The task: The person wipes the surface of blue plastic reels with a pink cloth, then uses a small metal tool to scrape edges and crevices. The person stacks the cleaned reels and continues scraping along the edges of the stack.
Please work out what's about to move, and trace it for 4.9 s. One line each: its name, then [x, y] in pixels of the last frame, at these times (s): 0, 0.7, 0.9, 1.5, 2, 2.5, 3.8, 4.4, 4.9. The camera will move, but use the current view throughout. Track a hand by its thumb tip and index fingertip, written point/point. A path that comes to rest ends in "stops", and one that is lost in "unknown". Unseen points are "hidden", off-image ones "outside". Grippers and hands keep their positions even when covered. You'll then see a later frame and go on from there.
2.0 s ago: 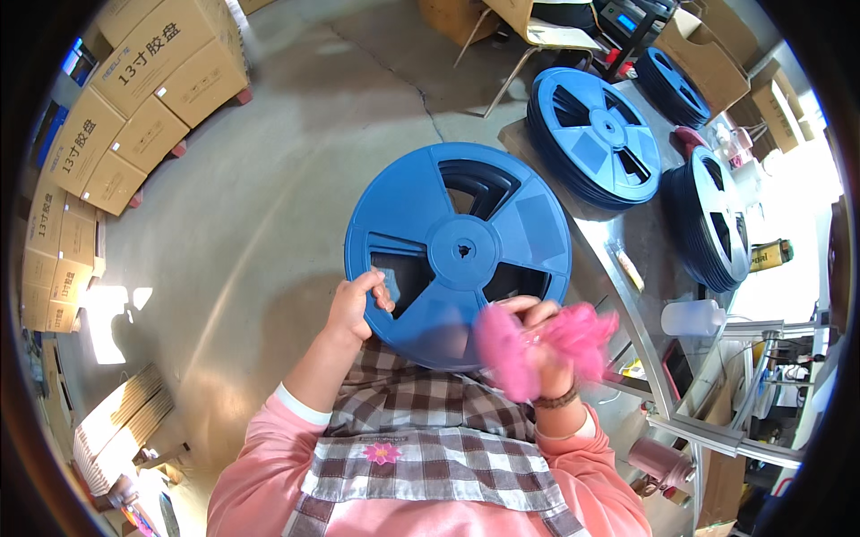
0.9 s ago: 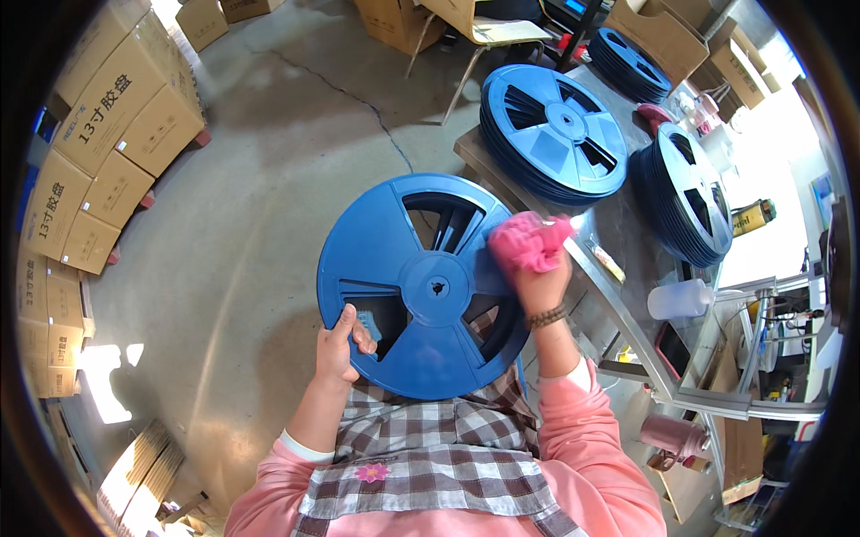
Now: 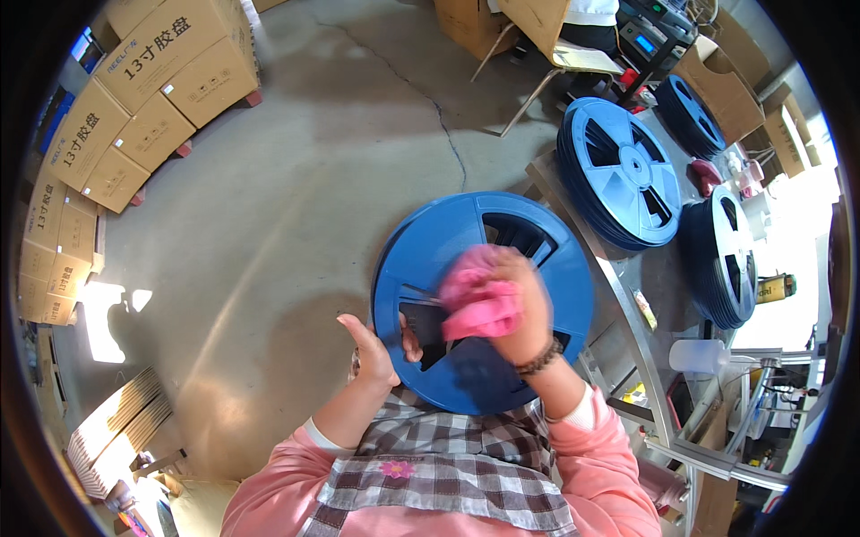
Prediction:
pink cloth: [480, 294] [414, 259] [499, 205] [566, 373] [620, 412] [429, 382] [478, 375] [569, 262] [578, 199]
stack of blue plastic reels: [480, 303] [490, 302] [493, 310] [495, 305] [494, 304] [500, 303] [496, 311] [498, 317] [502, 318]
blue plastic reel: [486, 306] [496, 303] [499, 310] [497, 304] [510, 303] [266, 299] [304, 389] [301, 383] [301, 381]
blue plastic reel: hidden hidden hidden hidden hidden [500, 303] [498, 311] [504, 323] [504, 320]
left hand: [329, 318]/[400, 328] [342, 309]/[406, 322] [340, 312]/[403, 324] [397, 297]/[403, 318] [419, 312]/[411, 317] [395, 334]/[421, 319] [373, 324]/[409, 299] [383, 334]/[413, 310] [383, 323]/[411, 300]
right hand: [477, 296]/[489, 272] [414, 257]/[413, 235] [493, 212]/[497, 188] [568, 366]/[570, 359] [644, 403]/[628, 374] [415, 395]/[416, 365] [487, 366]/[486, 347] [542, 265]/[543, 257] [576, 197]/[582, 186]

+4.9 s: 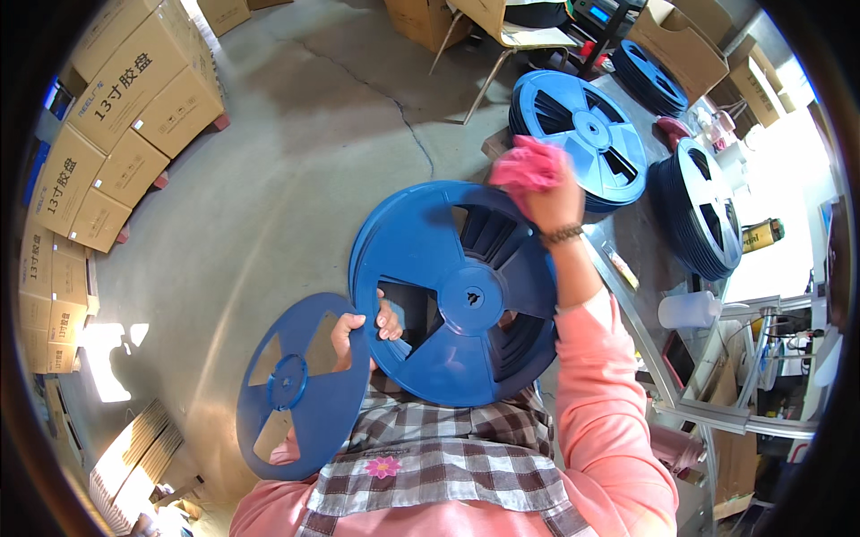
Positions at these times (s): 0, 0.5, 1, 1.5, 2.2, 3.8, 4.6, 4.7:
pink cloth: [528, 169] [598, 369] [325, 428] [436, 391] [530, 358] [436, 248] [639, 354] [640, 352]
blue plastic reel: [288, 383] [285, 360] [273, 363] hidden hidden hidden hidden hidden
blue plastic reel: [473, 298] [491, 296] [287, 347] [284, 351] [284, 346] [283, 346] [298, 340] [303, 342]
left hand: [356, 317]/[380, 292] [394, 335]/[399, 300] [372, 316]/[398, 297] [387, 329]/[395, 305] [382, 326]/[389, 307] [392, 337]/[398, 311] [386, 333]/[405, 303] [387, 333]/[406, 302]
right hand: [526, 167]/[530, 156] [601, 356]/[594, 352] [303, 411]/[286, 412] [442, 387]/[428, 367] [517, 349]/[520, 330] [434, 256]/[439, 229] [601, 333]/[625, 303] [608, 329]/[628, 297]

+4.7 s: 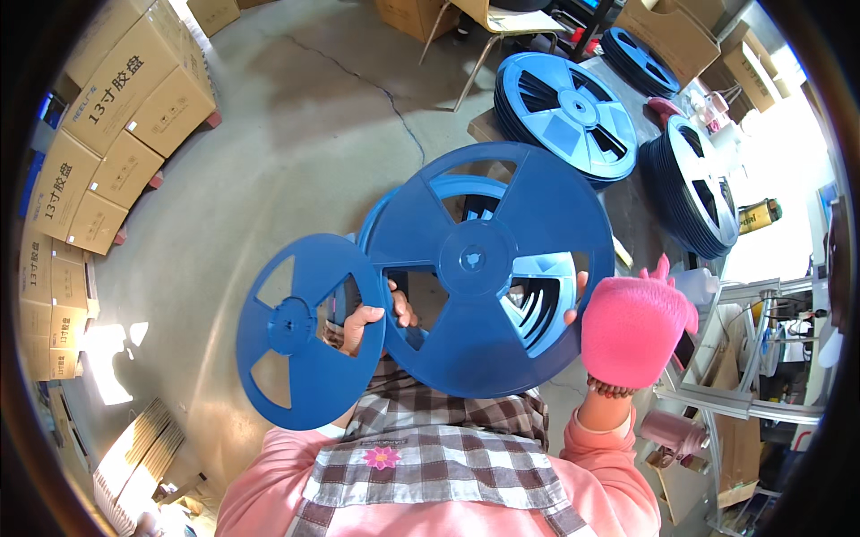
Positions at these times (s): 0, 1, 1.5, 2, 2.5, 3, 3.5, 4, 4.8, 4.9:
pink cloth: [636, 326] [454, 338] [490, 281] [432, 384] [418, 361] [459, 155] [529, 248] [428, 178] [615, 331] [645, 330]
stack of blue plastic reels: [469, 281] [470, 269] [462, 268] [444, 271] [437, 273] [456, 267] [445, 270] [447, 274] stops
blue plastic reel: [473, 258] [278, 326] [261, 317] [247, 325] [247, 334] [264, 321] [260, 332] [258, 338] [267, 326] [271, 323]
blue plastic reel: hidden [470, 269] [465, 270] [445, 273] [438, 274] [465, 273] [458, 280] [458, 287] [465, 270] [464, 257]
left hand: [374, 314]/[394, 283] [352, 287]/[385, 275] [374, 284]/[370, 298] [349, 284]/[351, 294] [346, 289]/[348, 299] [376, 285]/[376, 289] [371, 308]/[372, 287] [371, 310]/[371, 291] [368, 289]/[373, 284] [370, 289]/[374, 282]
right hand: [601, 303]/[621, 270] [428, 345]/[426, 326] [490, 280]/[494, 257] [439, 373]/[429, 360] [428, 351]/[418, 328] [446, 165]/[455, 152] [499, 249]/[507, 231] [412, 200]/[413, 180] [610, 301]/[618, 270] [587, 288]/[597, 252]

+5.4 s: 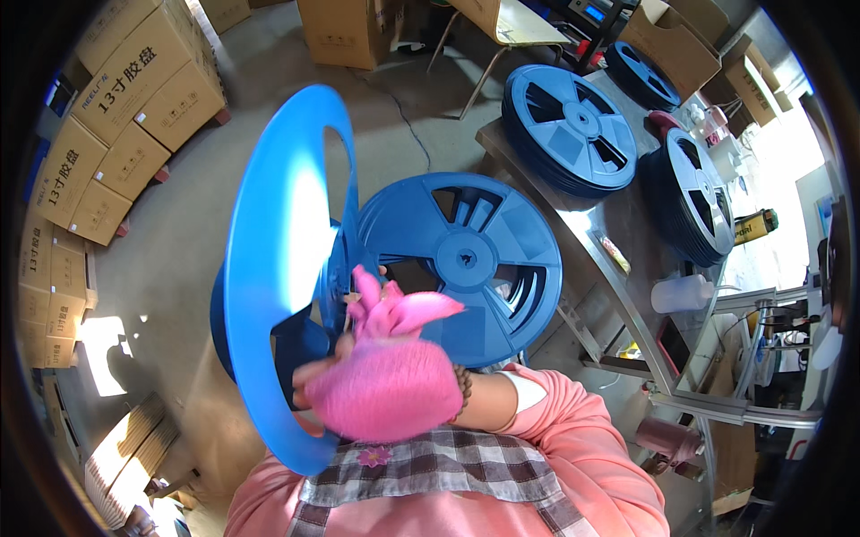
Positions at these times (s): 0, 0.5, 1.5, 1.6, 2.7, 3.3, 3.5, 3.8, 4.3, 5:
pink cloth: [384, 369] [332, 371] [432, 369] [436, 370] [429, 354] [441, 385] [547, 299] [459, 162] [503, 267] [591, 300]
stack of blue plastic reels: [465, 259] [463, 257] [464, 262] [467, 263] [452, 274] [452, 271] [453, 272] [448, 271] [448, 270] [460, 267]
blue plastic reel: [312, 279] [288, 285] [290, 302] [293, 302] [278, 310] [281, 311] [273, 311] [271, 313] [271, 313] [277, 309]
blue plastic reel: [465, 259] [463, 257] [464, 262] [467, 263] [452, 274] [454, 271] [456, 272] [453, 273] [456, 278] [464, 267]
left hand: [374, 304]/[382, 280] [363, 309]/[385, 268] [360, 300]/[382, 273] [360, 300]/[381, 274] [353, 301]/[368, 279] [353, 298]/[372, 278] [360, 303]/[377, 281] [360, 308]/[378, 282] [364, 314]/[377, 294] [360, 306]/[383, 280]
right hand: [344, 337]/[306, 348] [322, 351]/[304, 357] [432, 376]/[423, 350] [437, 361]/[428, 332] [443, 343]/[432, 331] [447, 380]/[435, 363] [532, 300]/[535, 282] [452, 163]/[460, 145] [476, 277]/[486, 257] [594, 285]/[580, 270]

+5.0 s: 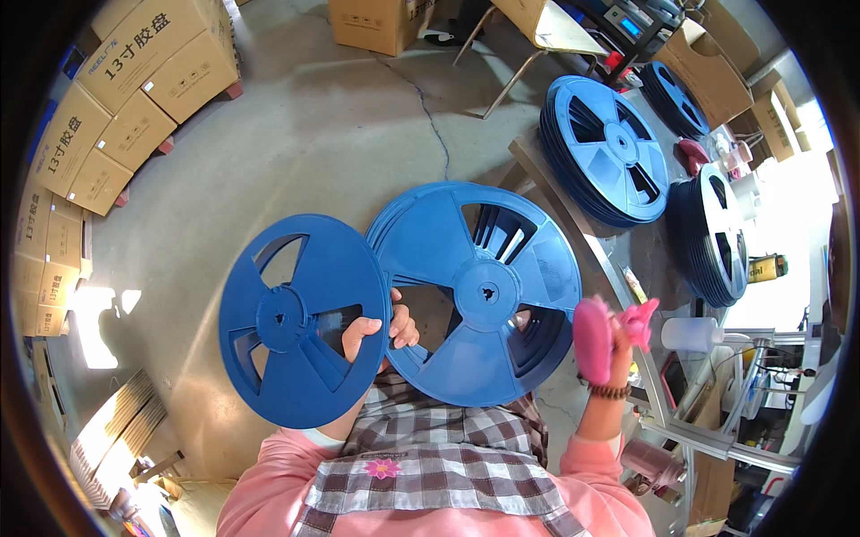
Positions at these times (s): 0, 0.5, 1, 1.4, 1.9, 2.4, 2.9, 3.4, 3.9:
pink cloth: [607, 334] [643, 365] [399, 436] [551, 369] [454, 391] [431, 352] [549, 255] [579, 261] [505, 182]
stack of blue plastic reels: [484, 291] [477, 294] [485, 283] [497, 318] [490, 305] [484, 302] [478, 292] stops
blue plastic reel: [488, 291] [501, 269] [295, 359] [288, 341] [287, 332] [285, 327] stops
blue plastic reel: hidden hidden [485, 283] [501, 321] [490, 305] [484, 302] stops
left hand: [373, 323]/[399, 296] [387, 328]/[409, 297] [390, 327]/[404, 303] [406, 346]/[422, 314] [391, 330]/[407, 322] [381, 321]/[379, 327] [376, 312]/[373, 321] [379, 313]/[380, 324] [370, 324]/[394, 321]
right hand: [614, 321]/[600, 302] [651, 368]/[631, 328] [391, 443]/[362, 447] [564, 357]/[545, 356] [453, 393]/[449, 369] [439, 350]/[432, 327] [537, 256]/[539, 245] [572, 253]/[583, 245] [503, 181]/[516, 165]

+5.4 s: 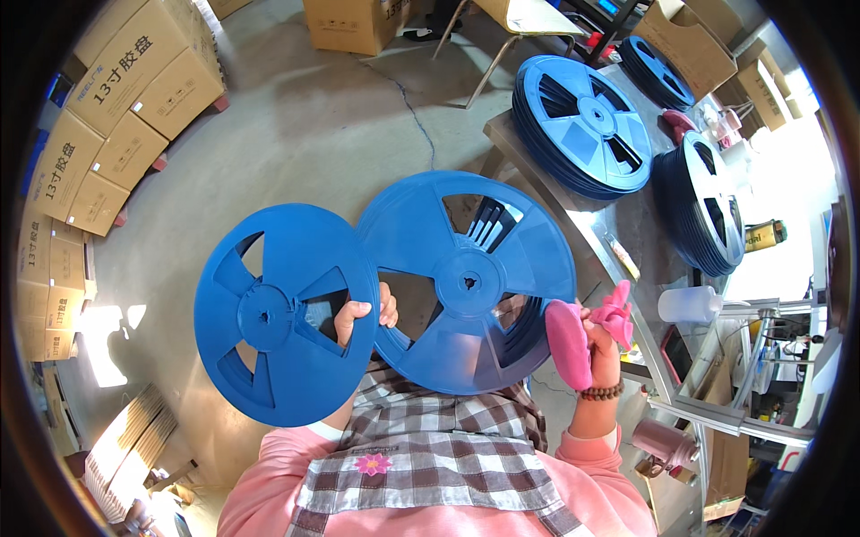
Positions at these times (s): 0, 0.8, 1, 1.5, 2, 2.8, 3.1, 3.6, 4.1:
pink cloth: [587, 333] [364, 398] [428, 378] [521, 201] [570, 271] [475, 164] [416, 278] [448, 227] [405, 304]
blue plastic reel: [470, 282] [271, 323] [275, 318] [267, 328] [270, 323] [264, 320] stops
left hand: [363, 306]/[375, 309] [361, 303]/[387, 300] [359, 285]/[383, 310] [376, 301]/[372, 318] [378, 297]/[381, 314] [359, 319]/[386, 308] [360, 324]/[384, 320] [356, 325]/[380, 329] [350, 333]/[390, 303]
right hand: [587, 327]/[584, 314] [349, 395]/[339, 389] [419, 386]/[416, 357] [518, 200]/[530, 181] [560, 267]/[573, 253] [462, 161]/[475, 146] [412, 286]/[413, 250] [439, 229]/[441, 213] [396, 313]/[383, 280]

